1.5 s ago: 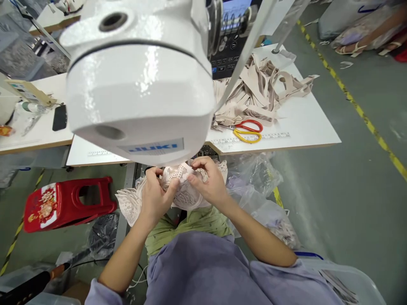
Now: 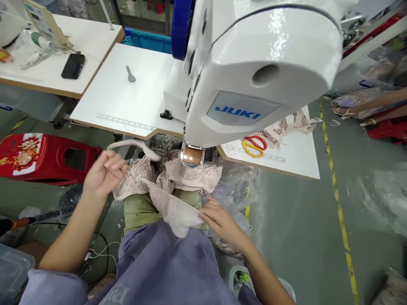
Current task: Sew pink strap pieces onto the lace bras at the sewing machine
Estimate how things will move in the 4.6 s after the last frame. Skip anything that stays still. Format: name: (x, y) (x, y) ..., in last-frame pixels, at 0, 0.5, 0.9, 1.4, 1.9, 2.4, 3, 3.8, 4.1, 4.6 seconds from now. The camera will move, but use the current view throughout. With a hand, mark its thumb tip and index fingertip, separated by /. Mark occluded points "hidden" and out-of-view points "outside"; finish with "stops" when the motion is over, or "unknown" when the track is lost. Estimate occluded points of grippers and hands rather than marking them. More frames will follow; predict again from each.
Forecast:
pink lace bra with strap: (170, 203) (177, 195) (173, 193) (183, 187) (167, 183) (168, 177) stops
left hand: (109, 148)/(111, 162) (79, 135)/(85, 142) (161, 178)/(158, 184) (174, 186)/(169, 186) (166, 184)/(178, 180) (174, 188)/(171, 201) (177, 186)/(179, 193) (179, 186)/(181, 184) (180, 190)/(184, 189) (181, 189)/(181, 186)
right hand: (199, 214)/(197, 221) (213, 196)/(220, 192) (178, 187)/(174, 187) (179, 186)/(180, 188) (175, 183)/(177, 183) (178, 193)/(180, 187) (192, 191)/(191, 191) (183, 186)/(181, 186) (184, 192)/(183, 194) (184, 191)/(183, 194)

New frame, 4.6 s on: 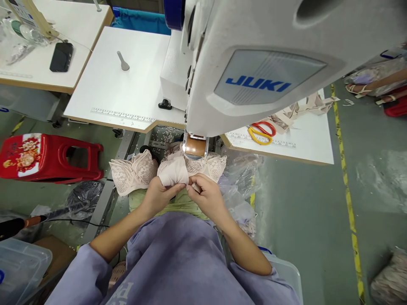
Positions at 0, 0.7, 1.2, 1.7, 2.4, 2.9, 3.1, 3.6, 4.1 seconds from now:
pink lace bra with strap: (174, 171) (178, 172) (182, 172) (184, 174) (185, 174) (178, 153) (181, 150) stops
left hand: (185, 183)/(185, 180) (187, 184)/(190, 182) (190, 185)/(185, 190) (193, 179)/(187, 182) (144, 171)/(167, 156) (181, 174)/(188, 159) (182, 168)/(186, 154) (187, 169)/(196, 150) (181, 171)/(193, 154)
right hand: (188, 185)/(187, 188) (196, 186)/(201, 185) (192, 185)/(192, 185) (193, 182)/(190, 181) (203, 175)/(198, 171) (205, 147)/(214, 153) (204, 148)/(212, 155) (205, 147)/(200, 148) (211, 150)/(198, 150)

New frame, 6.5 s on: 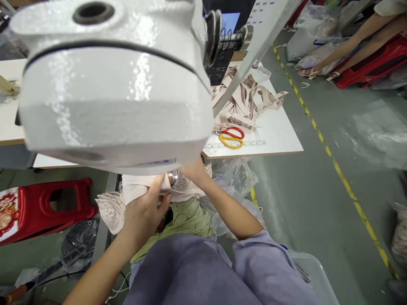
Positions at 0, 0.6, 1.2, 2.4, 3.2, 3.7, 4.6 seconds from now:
pink lace bra with strap: (164, 185) (172, 202) (172, 202) (169, 204) (155, 203) stops
red and yellow scissors: (230, 136) (230, 136) (230, 136) (226, 140) (187, 223) (194, 227) (177, 227)
left hand: (168, 194)/(161, 172) (197, 244)/(185, 208) (171, 205)/(172, 220) (164, 202)/(161, 214) (159, 204)/(163, 216) (154, 208)/(154, 220) (155, 205)/(158, 218)
right hand: (169, 149)/(168, 142) (188, 196)/(185, 195) (176, 206)/(173, 206) (232, 144)/(228, 133) (192, 228)/(188, 213) (202, 234)/(195, 217) (186, 227)/(182, 214)

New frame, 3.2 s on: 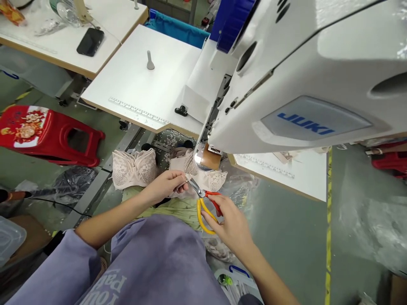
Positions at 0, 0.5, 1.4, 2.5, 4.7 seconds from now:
pink lace bra with strap: (184, 174) (183, 176) (181, 175) (196, 187) (193, 163)
red and yellow scissors: (206, 203) (212, 210) (200, 202) (276, 157) (276, 157)
left hand: (189, 176)/(187, 188) (183, 177)/(177, 187) (182, 176)/(179, 187) (192, 198)/(195, 187) (193, 176)/(203, 158)
right hand: (205, 210)/(206, 196) (211, 219)/(211, 202) (200, 207)/(198, 195) (223, 178)/(218, 184) unknown

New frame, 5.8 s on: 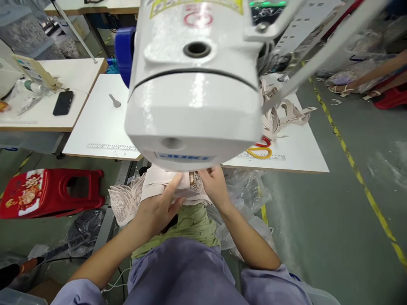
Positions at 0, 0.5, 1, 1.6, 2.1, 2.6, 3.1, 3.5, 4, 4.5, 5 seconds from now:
pink lace bra with strap: (173, 185) (192, 207) (209, 233) (167, 240) (164, 248) (206, 194) (177, 196) (168, 197) (201, 188) stops
pink lace bra: (125, 201) (125, 201) (125, 201) (125, 201) (125, 201) (125, 201) (125, 201) (122, 210) (198, 267) (198, 233) (186, 231)
pink strap piece: hidden hidden hidden hidden hidden hidden hidden hidden hidden (228, 132) (225, 218)
left hand: (180, 198)/(176, 174) (199, 223)/(190, 199) (180, 229)/(192, 216) (171, 234)/(168, 242) unknown
right hand: (197, 162)/(196, 157) (194, 190)/(192, 186) (193, 210)/(191, 212) (184, 225)/(181, 230) (179, 230)/(176, 228) (276, 191)/(277, 189) (189, 190)/(195, 185) (185, 193)/(189, 184) (194, 272)/(207, 270) (224, 127)/(225, 128) (227, 211)/(226, 205)

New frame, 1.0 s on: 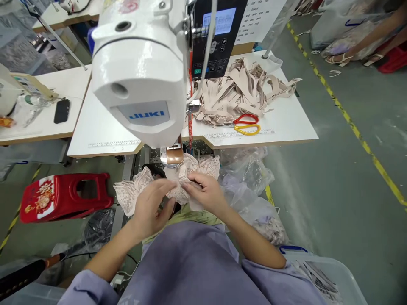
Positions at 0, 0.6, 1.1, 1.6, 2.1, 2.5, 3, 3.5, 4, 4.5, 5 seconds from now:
pink lace bra with strap: (183, 182) (154, 196) (153, 204) (198, 173) (174, 180) (166, 181) (192, 166) (192, 166) (192, 166) (192, 166) hidden
pink lace bra: (132, 191) (132, 191) (132, 191) (132, 191) (132, 191) (128, 200) (191, 226) (191, 202) (177, 198) (180, 200) (180, 179)
pink strap piece: hidden hidden hidden hidden hidden hidden hidden (214, 115) (207, 181) (201, 161) (186, 157)
left hand: (173, 199)/(181, 185) (166, 205)/(164, 212) unknown
right hand: (183, 183)/(183, 186) (178, 198)/(176, 202) (172, 200)/(171, 202) (262, 161)/(266, 161) (187, 176)/(192, 171) (181, 177)/(186, 169) (188, 232)/(199, 231) (210, 110)/(212, 111) (207, 173)/(209, 172) (205, 149)/(203, 143) (192, 141)/(194, 143)

